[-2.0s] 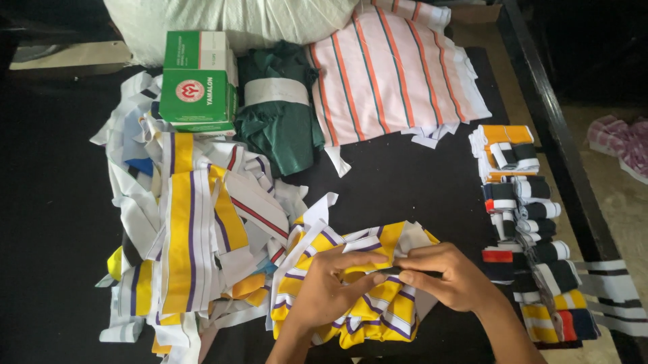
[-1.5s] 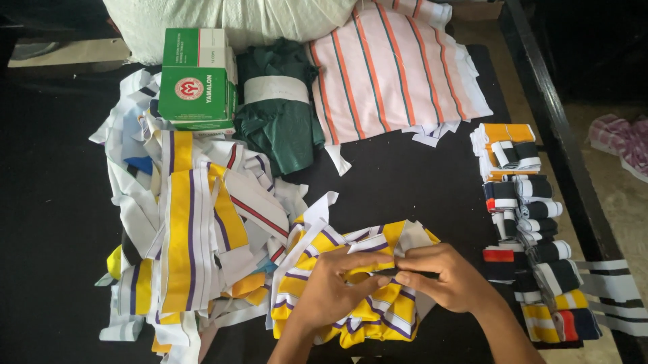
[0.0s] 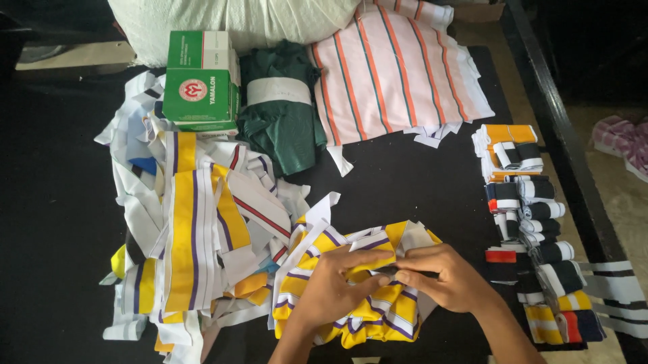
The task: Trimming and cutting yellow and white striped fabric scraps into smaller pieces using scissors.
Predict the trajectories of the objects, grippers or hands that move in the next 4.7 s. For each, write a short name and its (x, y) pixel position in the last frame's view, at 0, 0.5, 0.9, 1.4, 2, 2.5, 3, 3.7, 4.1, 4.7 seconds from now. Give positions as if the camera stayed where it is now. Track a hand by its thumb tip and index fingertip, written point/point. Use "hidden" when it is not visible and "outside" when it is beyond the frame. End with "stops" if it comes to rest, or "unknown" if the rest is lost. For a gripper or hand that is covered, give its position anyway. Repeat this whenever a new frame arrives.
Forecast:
small black thread snips: (407, 271) (431, 265) (427, 264) (431, 259) (423, 253) (420, 256) (412, 263) stops
left hand: (389, 277)/(394, 250) (385, 274)/(399, 265) (388, 276)/(398, 260) (377, 257)/(382, 241) (371, 255)/(389, 242) (378, 253)/(377, 248) (378, 259)/(374, 251) (386, 268)/(388, 252) stops
right hand: (399, 277)/(388, 270) (410, 276)/(393, 240) (401, 271)/(409, 275) (404, 265)/(409, 265) (407, 257)/(405, 246) (407, 265)/(398, 251) (405, 272)/(397, 275) (402, 269)/(389, 261) stops

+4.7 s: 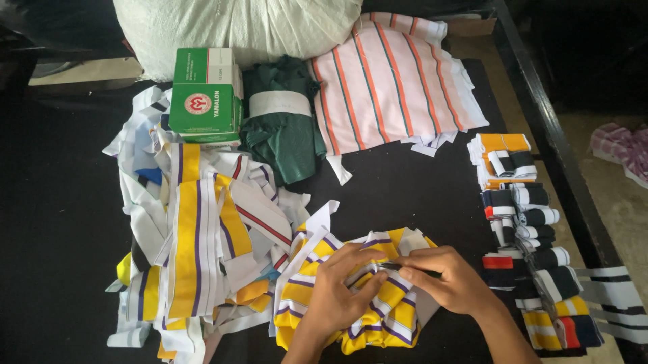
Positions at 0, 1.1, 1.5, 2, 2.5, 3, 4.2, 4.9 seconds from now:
left hand: (387, 273)/(387, 254) (374, 268)/(382, 261) (379, 278)/(381, 263) (382, 283)/(385, 263) stops

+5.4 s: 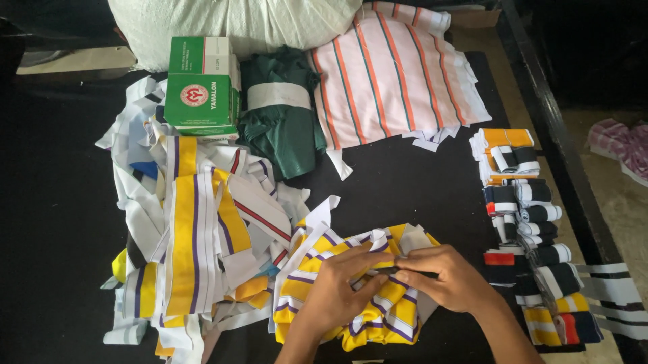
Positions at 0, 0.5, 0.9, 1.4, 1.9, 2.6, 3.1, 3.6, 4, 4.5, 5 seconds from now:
small black thread snips: (406, 271) (406, 271) (405, 273) (435, 261) (423, 258) (433, 249) (437, 247) (415, 267) (411, 268) stops
left hand: (385, 279)/(392, 255) (387, 279)/(394, 255) (389, 281)/(396, 256) (368, 270)/(385, 241) (373, 269)/(382, 244) (365, 259)/(373, 232) (386, 272)/(382, 257) (377, 268)/(378, 254) (386, 276)/(388, 255) (385, 275)/(387, 251) (388, 278)/(392, 251)
right hand: (399, 277)/(388, 266) (398, 275)/(389, 271) (396, 277)/(390, 279) (426, 265)/(403, 259) (400, 268)/(407, 273) (410, 257)/(427, 268) (418, 254)/(409, 236) (407, 273)/(398, 273) (403, 275)/(390, 263) (404, 274)/(392, 261) (400, 275)/(387, 265)

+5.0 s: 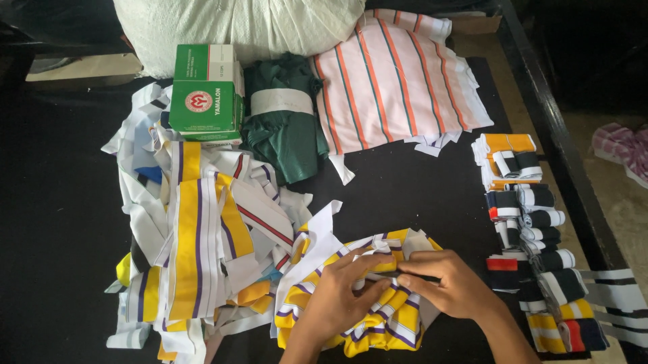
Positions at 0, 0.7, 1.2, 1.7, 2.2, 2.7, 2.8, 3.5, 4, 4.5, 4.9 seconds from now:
left hand: (389, 284)/(393, 257) (389, 285)/(394, 255) (384, 282)/(391, 251) (388, 286)/(393, 253) (387, 286)/(390, 252) (389, 286)/(392, 250) (390, 285)/(390, 249) (393, 287)/(394, 250) (382, 284)/(387, 267) (386, 292)/(391, 274) (382, 290)/(389, 275)
right hand: (401, 280)/(388, 271) (398, 281)/(396, 282) (401, 281)/(389, 272) (399, 283)/(397, 285) (402, 282)/(394, 279) (401, 281)/(397, 285) (403, 283)/(393, 276) stops

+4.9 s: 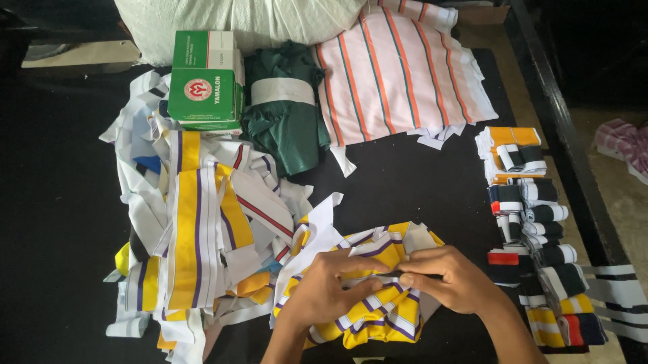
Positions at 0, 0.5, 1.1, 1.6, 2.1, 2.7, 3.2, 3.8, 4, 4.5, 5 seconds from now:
small black thread snips: (409, 274) (409, 275) (407, 277) (404, 281) (404, 281) (405, 281) (402, 283) (398, 283) (400, 281) (398, 282) (429, 266)
left hand: (383, 282)/(389, 268) (385, 285)/(394, 266) (387, 288)/(396, 267) (389, 292)/(398, 265) (391, 296)/(401, 266) (391, 296)/(401, 265) (390, 296)/(401, 262) (391, 297)/(399, 258) (392, 297)/(399, 255) (393, 295)/(399, 250) (380, 271)/(397, 249)
right hand: (404, 281)/(393, 271) (403, 282)/(393, 276) (402, 282)/(391, 281) (396, 285)/(387, 286) (397, 289)/(387, 288) (397, 288)/(385, 285) (397, 288)/(388, 288) (393, 285)/(380, 287) (393, 284)/(380, 280) (393, 286)/(382, 289) (421, 275)/(402, 272)

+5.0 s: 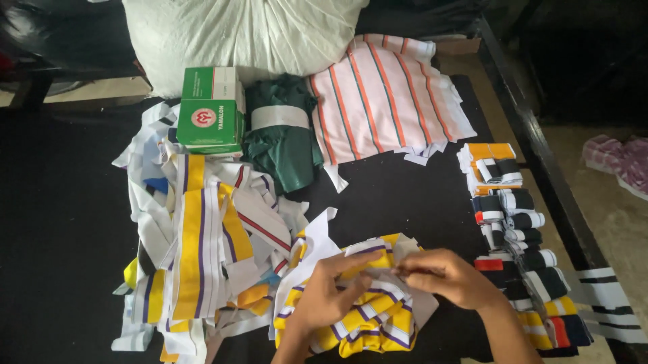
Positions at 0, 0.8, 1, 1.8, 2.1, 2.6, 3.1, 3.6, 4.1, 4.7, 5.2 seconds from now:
small black thread snips: (417, 271) (455, 262) (489, 256) (431, 241) (434, 242) (407, 265) (407, 264) (401, 265) stops
yellow, white and purple striped fabric bundle: (355, 297) (359, 292) (365, 293) (361, 292) (362, 291) stops
left hand: (370, 275)/(385, 254) (369, 292)/(350, 265) (376, 294)/(368, 285) (368, 258)/(365, 250) (361, 265)/(376, 260) (374, 262)/(375, 248) (373, 266)/(375, 245) (380, 271)/(383, 247) stops
right hand: (409, 280)/(393, 279) (433, 269)/(435, 278) (457, 256)/(451, 260) (414, 242)/(410, 247) (416, 242)/(410, 242) (396, 271)/(389, 272) (400, 268)/(398, 275) (396, 271)/(389, 264) (399, 270)/(390, 266) (395, 271)/(388, 261) (393, 272)/(385, 259)

